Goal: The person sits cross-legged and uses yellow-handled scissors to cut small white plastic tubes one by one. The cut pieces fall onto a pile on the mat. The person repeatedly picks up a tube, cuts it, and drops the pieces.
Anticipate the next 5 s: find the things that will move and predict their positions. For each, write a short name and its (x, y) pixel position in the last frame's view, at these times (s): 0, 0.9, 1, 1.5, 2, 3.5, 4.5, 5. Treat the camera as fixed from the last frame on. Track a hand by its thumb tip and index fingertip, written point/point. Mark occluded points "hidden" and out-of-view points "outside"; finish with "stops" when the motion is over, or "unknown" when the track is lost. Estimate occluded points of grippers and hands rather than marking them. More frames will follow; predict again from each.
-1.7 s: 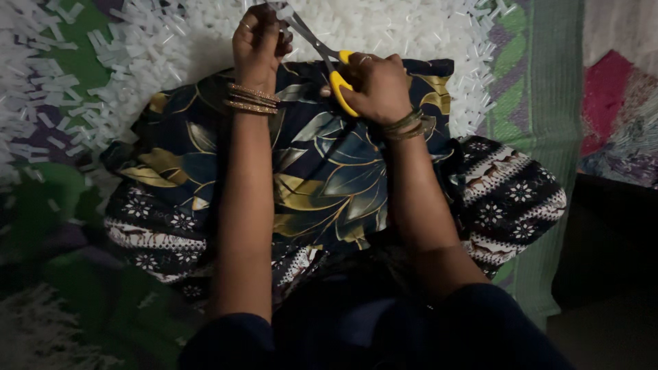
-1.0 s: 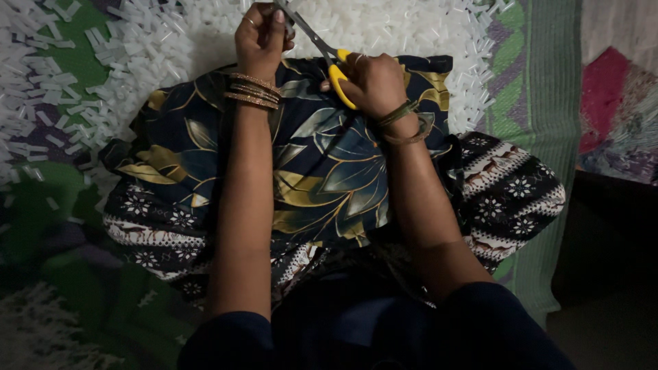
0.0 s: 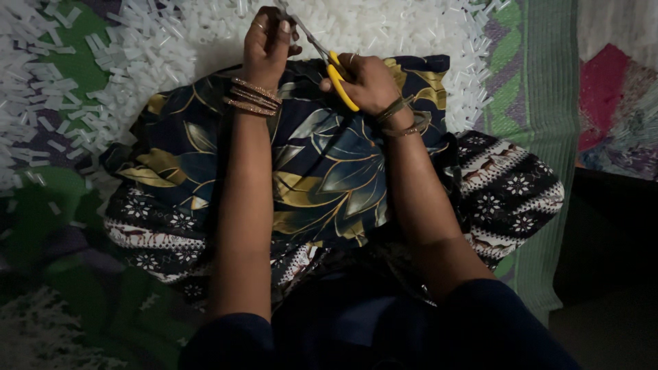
yellow-handled scissors: (322, 53) (326, 47) (327, 47) (339, 29) (365, 18) (384, 6) (319, 63) (319, 57)
bunch of small white plastic tubes: hidden hidden hidden hidden hidden (332, 29) outside outside
left hand: (287, 23)/(287, 21) (294, 27)/(293, 23) (293, 26)/(291, 23) (285, 23)/(286, 20) (135, 23)/outside (336, 50)/outside outside (265, 3)/outside
right hand: (323, 86)/(339, 73) (325, 75)/(339, 66) (327, 76)/(339, 66) (336, 61)/(345, 62) (352, 40)/(349, 48) (353, 39)/(358, 35) (333, 91)/(341, 101) (330, 88)/(341, 102)

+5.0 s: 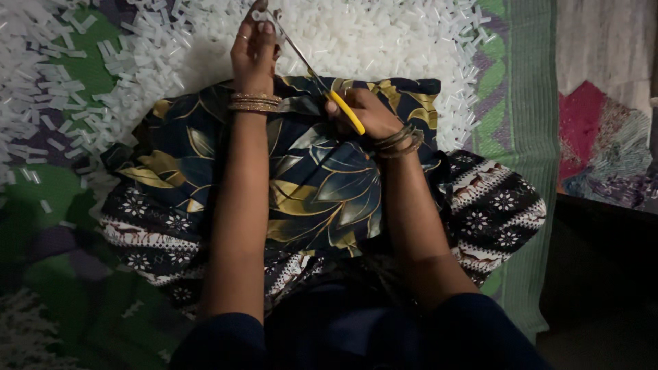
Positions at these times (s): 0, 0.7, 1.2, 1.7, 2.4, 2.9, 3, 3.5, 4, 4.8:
yellow-handled scissors: (317, 78) (317, 76) (316, 73) (319, 67) (321, 63) (324, 66) (327, 69) (323, 71) (326, 71) (329, 66)
bunch of small white plastic tubes: (265, 18) (273, 23) (268, 19) (280, 24) (288, 27) (290, 34) (291, 33) (282, 36) (285, 39) (315, 55)
left hand: (269, 29)/(263, 7) (280, 30)/(282, 23) (273, 29)/(276, 18) (284, 34)/(291, 31) (290, 39)/(292, 22) (293, 42)/(299, 37) (292, 41)/(297, 39) (286, 45)/(287, 31) (290, 49)/(283, 26) (329, 79)/(322, 46)
right hand: (326, 106)/(336, 120) (323, 103)/(334, 115) (321, 105)/(329, 98) (321, 101)/(329, 96) (322, 95)/(330, 88) (325, 101)/(336, 95) (326, 100)/(338, 90) (325, 101)/(346, 91) (340, 93)/(347, 86) (336, 83)/(344, 63)

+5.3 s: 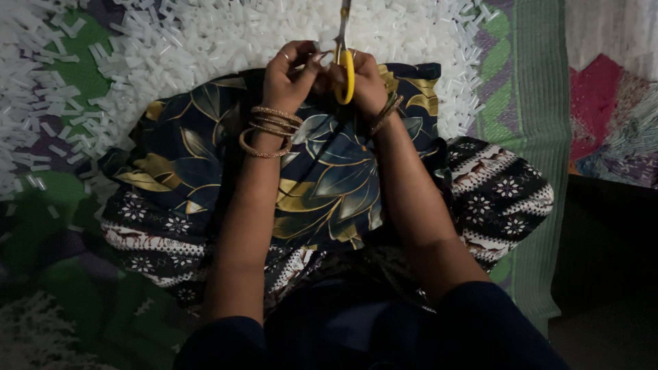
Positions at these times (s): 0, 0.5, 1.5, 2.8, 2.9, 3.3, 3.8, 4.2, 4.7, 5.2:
yellow-handled scissors: (341, 43) (309, 67) (312, 61) (312, 58) (312, 58) (311, 56) (313, 55) (311, 58) (313, 61) (318, 42)
bunch of small white plastic tubes: (325, 53) (240, 27) (279, 32) (280, 30) (280, 29) (279, 30) (279, 30) (277, 39) (230, 79) hidden
left hand: (315, 60)/(312, 49) (235, 27)/(232, 26) (282, 37)/(273, 34) (284, 38)/(282, 36) (283, 38)/(280, 33) (284, 38)/(274, 25) (287, 36)/(279, 22) (287, 45)/(279, 31) (223, 73)/(207, 52) outside
right hand: (326, 63)/(326, 71) (320, 99)/(337, 82) (316, 96)/(329, 84) (315, 94)/(327, 87) (315, 94)/(326, 87) (313, 93)/(327, 81) (315, 90)/(325, 78) (314, 91)/(329, 86) (313, 96)/(331, 86) (316, 77)/(337, 76)

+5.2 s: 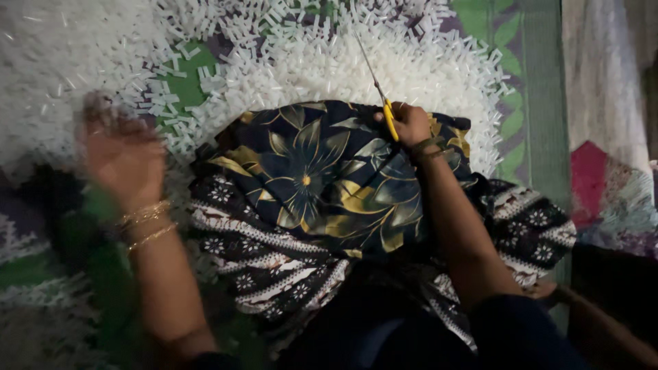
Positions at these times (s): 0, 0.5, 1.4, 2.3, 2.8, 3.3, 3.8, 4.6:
yellow-handled scissors: (380, 91) (385, 89) (398, 67) (376, 78) (374, 103) (369, 101) (365, 98) (362, 101)
bunch of small white plastic tubes: hidden hidden (363, 82) (341, 70) (315, 58) (331, 61) (333, 59) (327, 59)
left hand: (90, 136)/(97, 123) (257, 30)/(260, 14) (359, 76)/(351, 70) (342, 74)/(332, 55) (312, 61)/(305, 58) (334, 62)/(326, 47) (339, 64)/(334, 49) (335, 65)/(329, 52)
right hand: (376, 116)/(388, 120) (378, 113)/(391, 117) (374, 97)/(377, 90) (378, 103)/(369, 108) (385, 119)/(390, 137) (375, 123)/(379, 132) (371, 124)/(374, 125) (367, 128)/(372, 123)

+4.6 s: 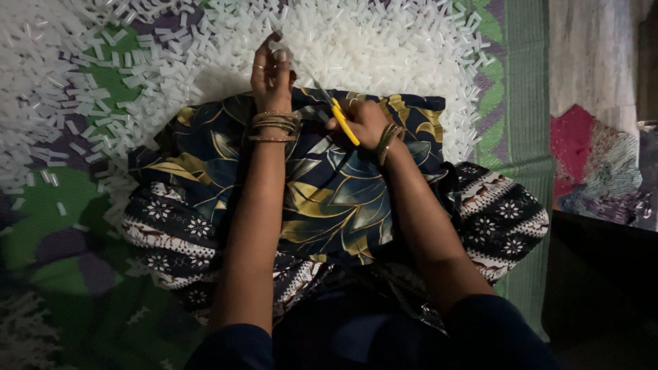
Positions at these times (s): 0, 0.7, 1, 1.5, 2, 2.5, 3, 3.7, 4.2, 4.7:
yellow-handled scissors: (323, 92) (324, 88) (325, 88) (328, 84) (324, 84) (343, 70) (361, 61) (339, 73) (331, 103) (328, 92)
bunch of small white plastic tubes: (278, 47) (286, 52) (284, 50) (294, 52) (293, 55) (318, 82) (333, 78) (292, 62) (271, 61) (299, 65)
left hand: (286, 55)/(279, 38) (290, 57)/(284, 43) (288, 57)/(284, 44) (297, 61)/(292, 43) (296, 61)/(291, 44) (332, 84)/(324, 65) (339, 98)/(330, 62) (298, 68)/(288, 60) (269, 59)/(263, 55) (301, 69)/(294, 67)
right hand: (331, 124)/(337, 116) (328, 119)/(334, 118) (327, 119)/(338, 117) (332, 113)/(333, 109) (331, 115)/(338, 111) (330, 111)/(336, 93) (342, 100)/(346, 86) (339, 108)/(342, 101) (340, 128)/(361, 128) (335, 121)/(346, 115)

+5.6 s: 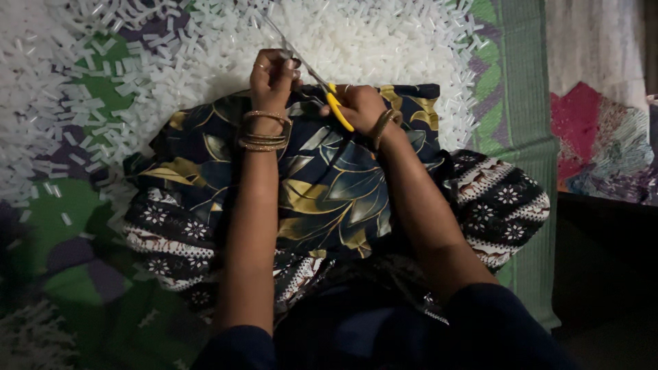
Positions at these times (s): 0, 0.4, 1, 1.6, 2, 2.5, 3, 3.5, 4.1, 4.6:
yellow-handled scissors: (318, 79) (313, 82) (312, 82) (322, 68) (334, 59) (335, 54) (357, 47) (316, 85) (303, 105) (304, 94)
bunch of small white plastic tubes: hidden hidden hidden hidden hidden outside (310, 73) (244, 54) (239, 50) (260, 55)
left hand: (291, 63)/(286, 58) (279, 57)/(271, 46) (288, 66)/(281, 58) (8, 158)/(18, 158) (260, 2)/outside (276, 11)/outside (312, 81)/(306, 64) (248, 62)/(236, 45) (242, 57)/(235, 42) (264, 63)/(258, 41)
right hand: (327, 107)/(331, 102) (326, 104)/(331, 99) (324, 106)/(330, 101) (323, 97)/(334, 98) (331, 92)/(336, 95) (329, 86)/(334, 87) (330, 87)/(334, 79) (324, 118)/(322, 116) (319, 130)/(325, 137) (316, 130)/(321, 129)

